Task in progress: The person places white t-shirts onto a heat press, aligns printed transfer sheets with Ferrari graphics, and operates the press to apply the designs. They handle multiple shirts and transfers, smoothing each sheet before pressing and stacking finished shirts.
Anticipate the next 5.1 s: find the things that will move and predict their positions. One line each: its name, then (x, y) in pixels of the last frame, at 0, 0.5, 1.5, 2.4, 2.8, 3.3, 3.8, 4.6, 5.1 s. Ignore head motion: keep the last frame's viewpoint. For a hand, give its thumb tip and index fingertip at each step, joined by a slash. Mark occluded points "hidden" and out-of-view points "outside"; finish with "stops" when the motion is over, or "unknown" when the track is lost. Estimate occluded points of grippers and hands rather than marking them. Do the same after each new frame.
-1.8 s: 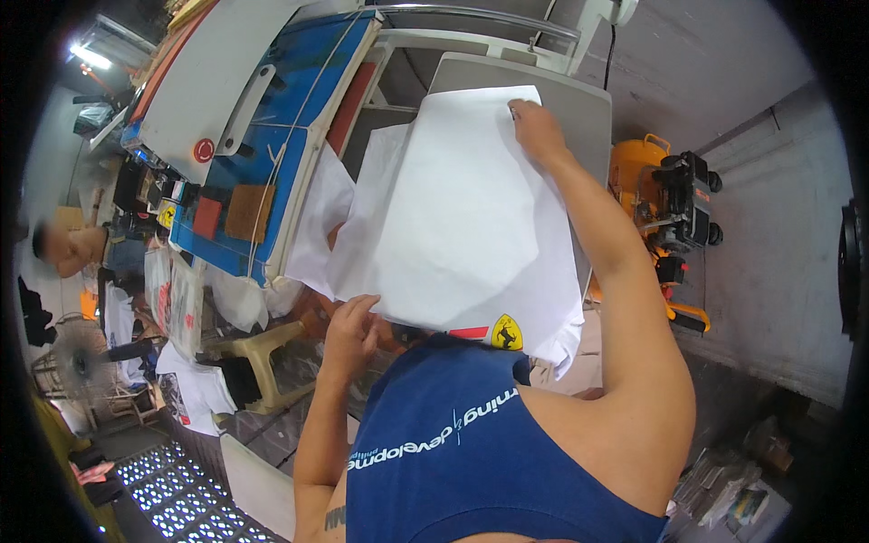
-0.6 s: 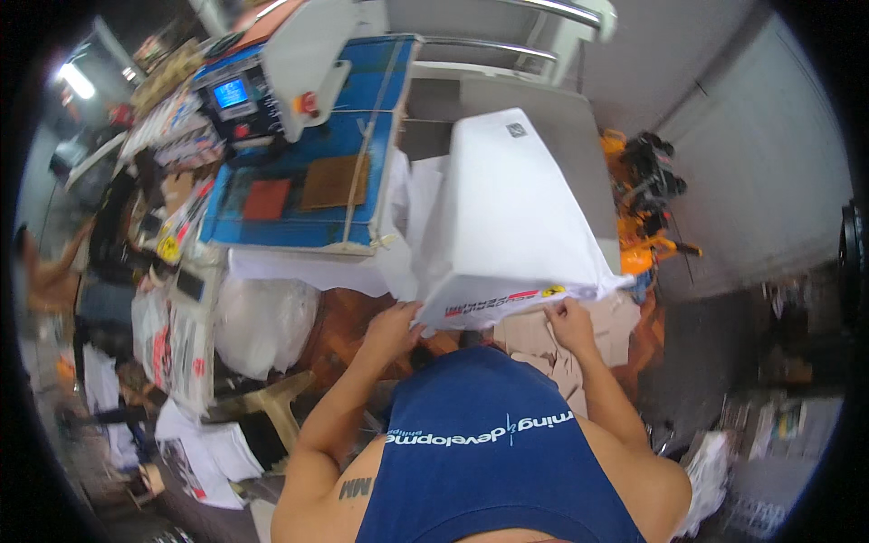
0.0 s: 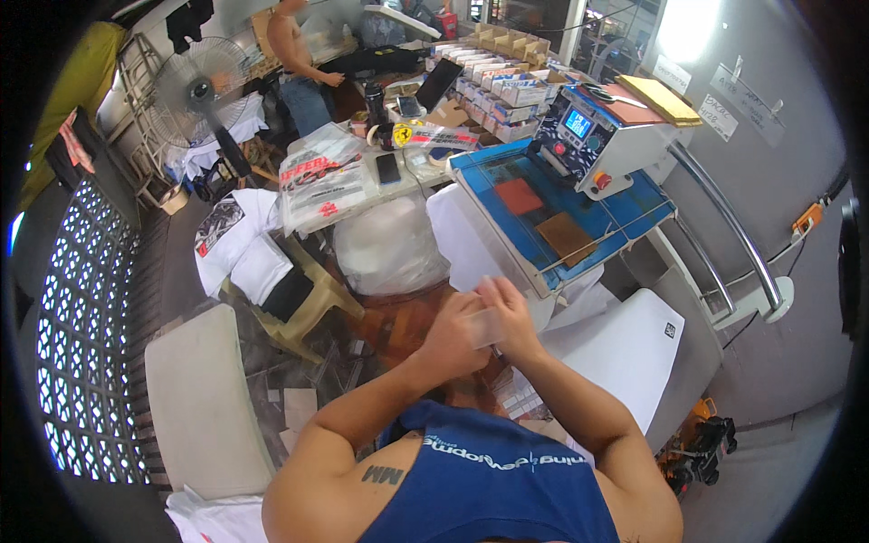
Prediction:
blue heat press head with control box: (577, 190) (577, 190) (603, 216) (670, 339) (677, 349) (669, 362) (662, 352) (682, 326) (682, 326)
plain white t-shirt: (468, 244) (468, 244) (468, 244) (468, 244) (468, 244) (468, 244) (468, 244) (468, 244) (530, 256)
small clear backing film: (487, 327) (379, 345) hidden hidden hidden hidden hidden hidden hidden
left hand: (491, 340)/(501, 319) (433, 370)/(441, 329) (396, 396)/(395, 391) (397, 251)/(399, 254) (504, 182)/(509, 181) (558, 194)/(561, 194) (599, 188)/(602, 192) (500, 157)/(502, 159) (511, 144)/(514, 148)
right hand: (479, 285)/(477, 293) (459, 244)/(463, 231) (561, 227)/(568, 216) (687, 351)/(686, 364) (743, 369)/(749, 396) (742, 391)/(748, 418) (736, 391)/(741, 416) (689, 351)/(690, 360) (605, 278)/(611, 283)

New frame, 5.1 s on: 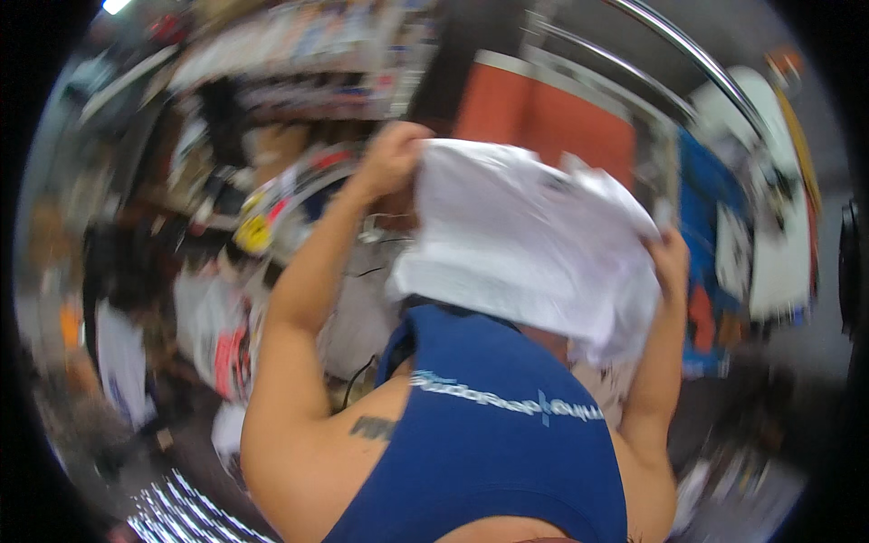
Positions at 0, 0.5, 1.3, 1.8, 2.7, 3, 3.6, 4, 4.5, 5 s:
plain white t-shirt: (530, 238) (537, 262) (546, 271) (585, 272) (525, 194) (529, 187) (526, 203) (526, 198) (521, 201) (521, 219)
left hand: (421, 140)/(424, 138) (402, 154)/(405, 167) (337, 162)/(344, 158) (266, 111)/(255, 117) (435, 55)/(427, 60) (443, 42)/(439, 48) (533, 94)/(531, 81) (435, 239)/(421, 204) (371, 241)/(376, 244) (374, 246)/(383, 242)
right hand: (642, 237)/(647, 234) (672, 295)/(686, 293) (709, 327)/(710, 315) (745, 321)/(748, 318) (670, 145)/(671, 149) (653, 119)/(649, 122) (569, 109)/(582, 105) (596, 284)/(613, 275) (618, 305)/(610, 305) (619, 311)/(611, 308)

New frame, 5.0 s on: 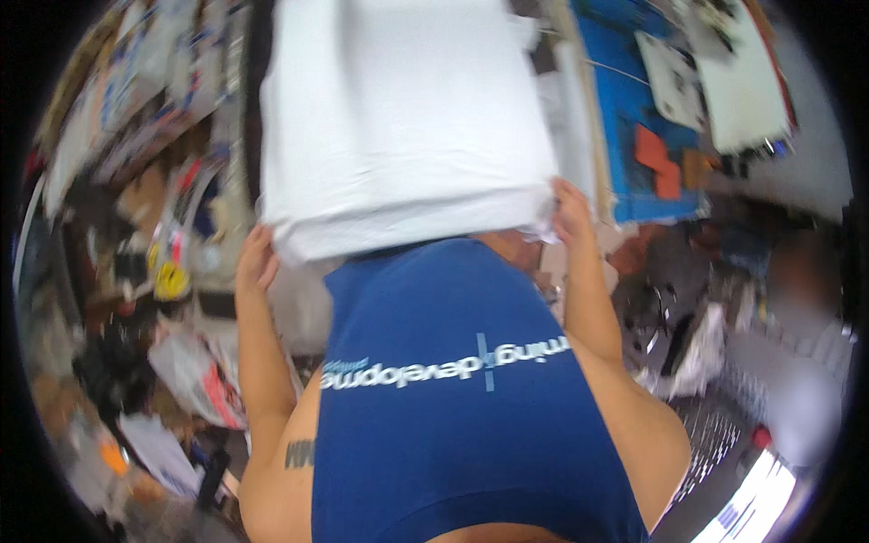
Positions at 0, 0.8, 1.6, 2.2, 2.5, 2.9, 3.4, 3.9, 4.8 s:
plain white t-shirt: (407, 122) (405, 100) (393, 108) (402, 97) (401, 95) (401, 103) (393, 118) (411, 101) (404, 115)
Scuderia Ferrari transfer sheet: (183, 231) (183, 231) (183, 231) (183, 231) (183, 231) (183, 231) (183, 231) (183, 231) (168, 216)
left hand: (268, 228)/(276, 218) (318, 208)/(325, 207) (247, 59)/(263, 58) (258, 48)/(270, 46) (294, 85)/(316, 90) (274, 224)/(282, 222) (270, 219)/(281, 214) (233, 197)/(232, 193) (146, 180)/(145, 174)
right hand: (555, 179)/(547, 179) (517, 176)/(502, 183) (524, 28)/(526, 28) (535, 23)/(529, 25) (520, 59)/(505, 71) (551, 170)/(539, 173) (571, 171)/(562, 165) (556, 158)/(556, 160) (632, 135)/(634, 131)

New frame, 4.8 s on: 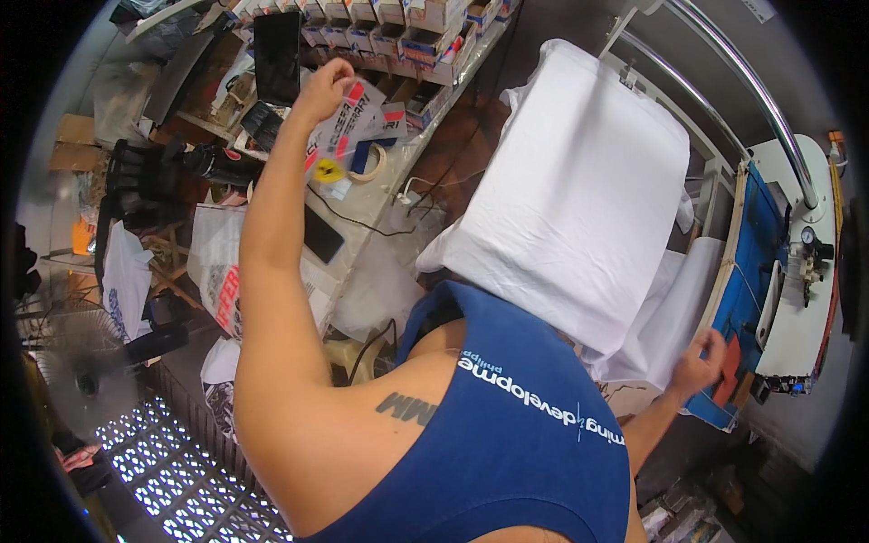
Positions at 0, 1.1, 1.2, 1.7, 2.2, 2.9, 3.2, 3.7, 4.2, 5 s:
Scuderia Ferrari transfer sheet: (346, 125) (559, 230) (553, 227) (549, 242) (554, 251) (553, 253) (553, 254) (558, 252) (556, 236) (598, 143)
black-handled scissors: hidden (826, 352) (754, 357) (583, 357) (571, 338) (566, 342) (574, 336) (601, 381) (814, 363) hidden
left hand: (349, 80)/(351, 75) (581, 274)/(596, 258) (584, 284)/(599, 263) (577, 293)/(587, 294) (576, 295)/(587, 297) (578, 296)/(588, 299) (577, 301)/(588, 301) (555, 258)/(571, 248) (535, 204)/(542, 190) (551, 67)/(563, 64)
right hand: (708, 330)/(710, 328) (824, 360)/(832, 350) (760, 362)/(761, 345) (578, 361)/(588, 346) (562, 343)/(574, 326) (560, 342)/(572, 326) (566, 337)/(578, 322) (598, 378)/(615, 368) (804, 370)/(816, 361) (669, 221)/(679, 208)

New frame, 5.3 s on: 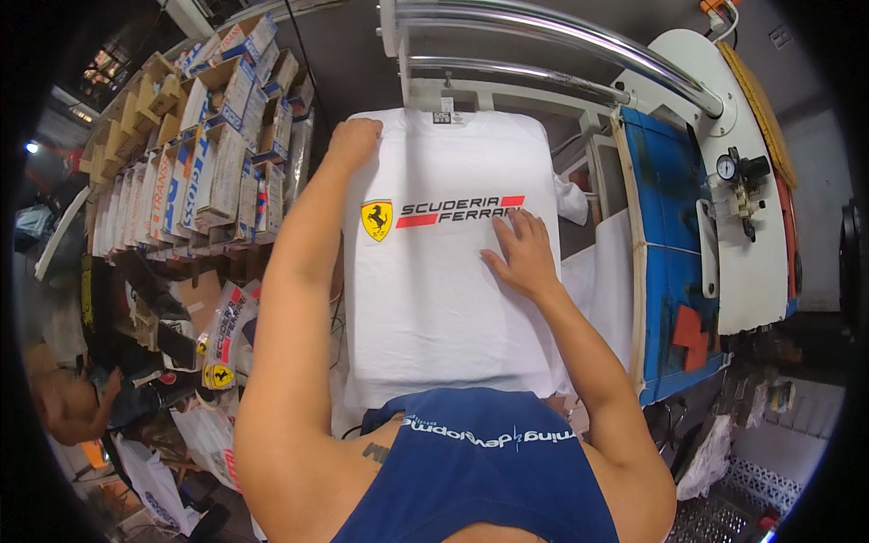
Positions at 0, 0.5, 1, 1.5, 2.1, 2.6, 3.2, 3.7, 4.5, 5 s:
Scuderia Ferrari transfer sheet: (443, 213) (444, 208) (443, 205) (443, 205) (443, 205) (448, 192) (451, 195) (451, 195) (452, 185) (451, 184)
left hand: (368, 139)/(373, 136) (364, 142)/(369, 126) (351, 345)/(347, 343) (337, 356)/(347, 354) (377, 270)/(362, 244) (371, 167)/(369, 149) (335, 174)/(361, 176) (340, 196)/(338, 186) (399, 228)/(381, 197) (397, 229)/(379, 200)
right hand: (489, 252)/(500, 219) (495, 247)/(509, 217) (549, 339)/(560, 334) (568, 344)/(556, 347) (518, 257)/(530, 238) (500, 172)/(513, 152) (575, 174)/(549, 176) (554, 175)/(557, 171) (503, 226)/(523, 200) (504, 228)/(522, 206)

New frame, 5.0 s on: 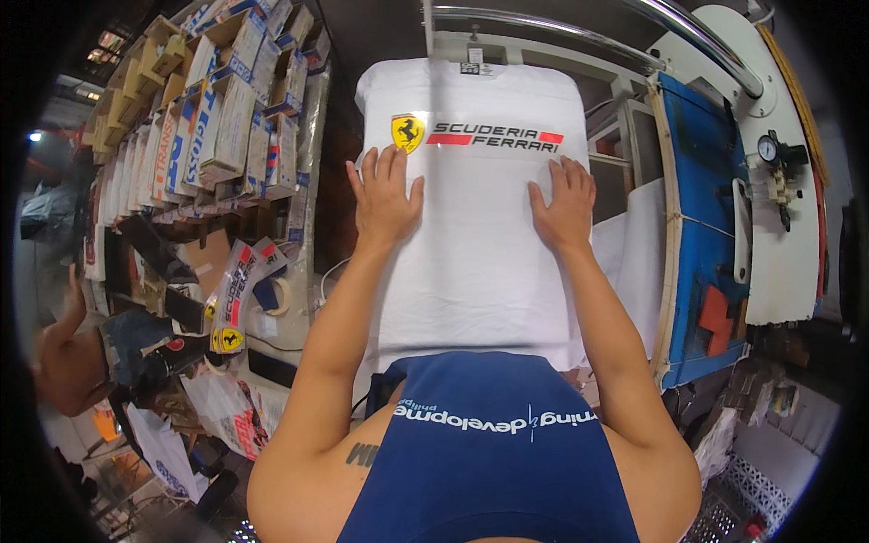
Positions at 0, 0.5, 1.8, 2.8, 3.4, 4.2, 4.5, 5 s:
left hand: (419, 183)/(400, 151) (414, 182)/(398, 152) (395, 158)/(385, 151) (307, 142)/(319, 132) (298, 141)/(305, 133) (402, 178)/(395, 159) (407, 176)/(401, 153) (410, 176)/(404, 154)
right hand: (534, 186)/(553, 165) (534, 187)/(555, 165) (562, 162)/(579, 154) (610, 148)/(605, 141) (618, 148)/(617, 142) (545, 190)/(561, 168) (538, 184)/(554, 162) (538, 183)/(556, 161)

